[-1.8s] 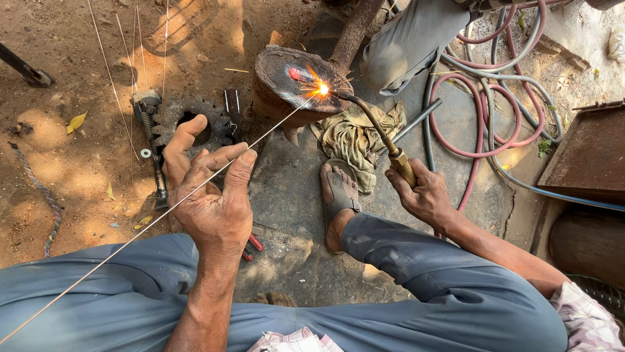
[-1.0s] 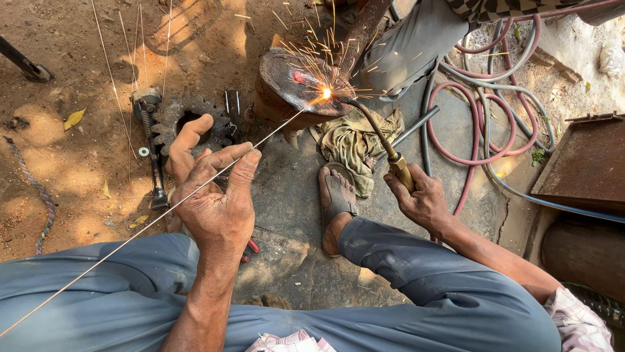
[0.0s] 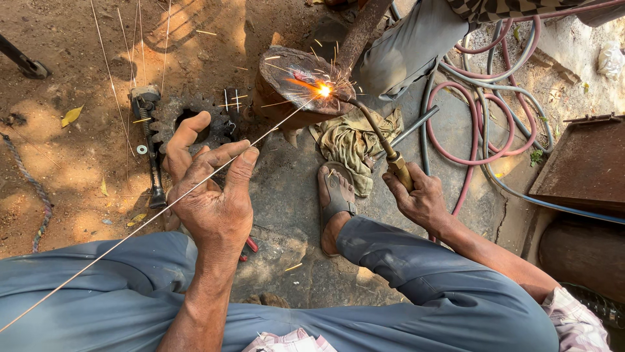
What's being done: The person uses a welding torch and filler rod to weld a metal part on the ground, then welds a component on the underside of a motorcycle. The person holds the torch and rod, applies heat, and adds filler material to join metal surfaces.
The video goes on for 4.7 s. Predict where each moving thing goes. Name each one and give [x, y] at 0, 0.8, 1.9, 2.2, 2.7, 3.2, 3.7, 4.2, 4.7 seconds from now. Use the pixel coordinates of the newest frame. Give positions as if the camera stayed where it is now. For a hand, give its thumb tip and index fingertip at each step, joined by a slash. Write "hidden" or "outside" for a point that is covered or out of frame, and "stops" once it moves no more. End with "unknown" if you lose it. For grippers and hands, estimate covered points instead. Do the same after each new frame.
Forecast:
long thin filler rod: [168, 207] [166, 208] [167, 206] [171, 192] [172, 170] [168, 172] stops
left hand: [258, 155]/[248, 145] [259, 156]/[248, 147] [257, 154]/[248, 144] [249, 148]/[238, 139] [223, 143]/[209, 141] [228, 143]/[213, 141] stops
right hand: [386, 178]/[394, 174] [385, 179]/[392, 175] [387, 177]/[394, 173] [384, 175]/[393, 169] [380, 172]/[387, 162] stops

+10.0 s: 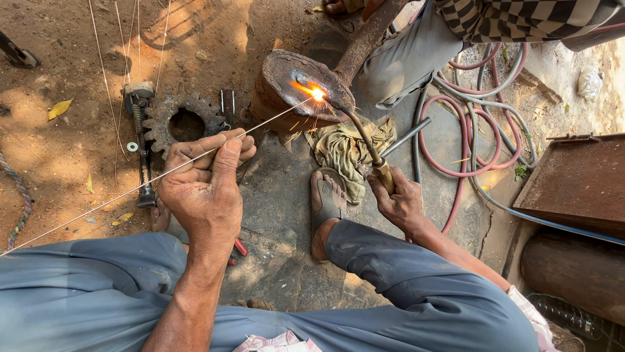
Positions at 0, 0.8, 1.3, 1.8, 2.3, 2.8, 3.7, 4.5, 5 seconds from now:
long thin filler rod: [160, 177] [159, 175] [160, 175] [160, 174] [157, 176] [156, 177] [153, 160] [150, 161] [148, 163]
left hand: [235, 142]/[223, 140] [235, 139]/[224, 139] [237, 140]/[226, 138] [235, 138]/[225, 139] [235, 138]/[227, 139] [236, 136]/[227, 137] [213, 138]/[199, 128] stops

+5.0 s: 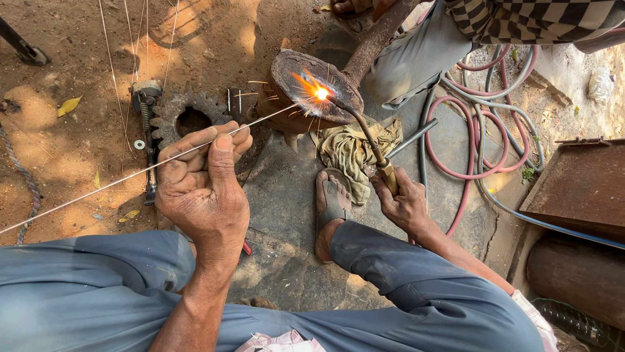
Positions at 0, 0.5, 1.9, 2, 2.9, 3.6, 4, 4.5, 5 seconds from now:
long thin filler rod: [158, 164] [159, 165] [158, 166] [157, 167] [155, 171] [150, 175] [150, 174] [145, 178] [143, 181]

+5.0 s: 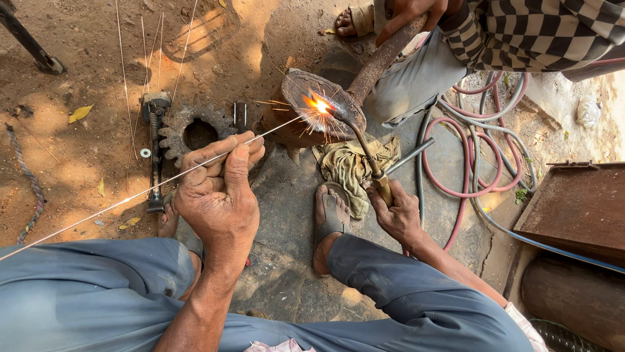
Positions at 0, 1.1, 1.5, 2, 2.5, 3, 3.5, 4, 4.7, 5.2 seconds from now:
left hand: [243, 148]/[234, 141] [244, 148]/[236, 144] [245, 149]/[235, 142] [245, 148]/[235, 143] [234, 150]/[221, 142] [236, 151]/[223, 142] [235, 150]/[222, 141] [236, 151]/[225, 142] stops

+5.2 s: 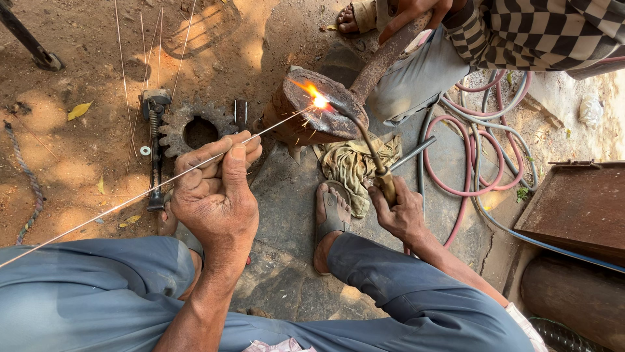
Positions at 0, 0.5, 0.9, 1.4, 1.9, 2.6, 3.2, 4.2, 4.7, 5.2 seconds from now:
long thin filler rod: [159, 186] [160, 188] [160, 188] [158, 189] [159, 192] [159, 193] [158, 195] [156, 200] [156, 204] [159, 205]

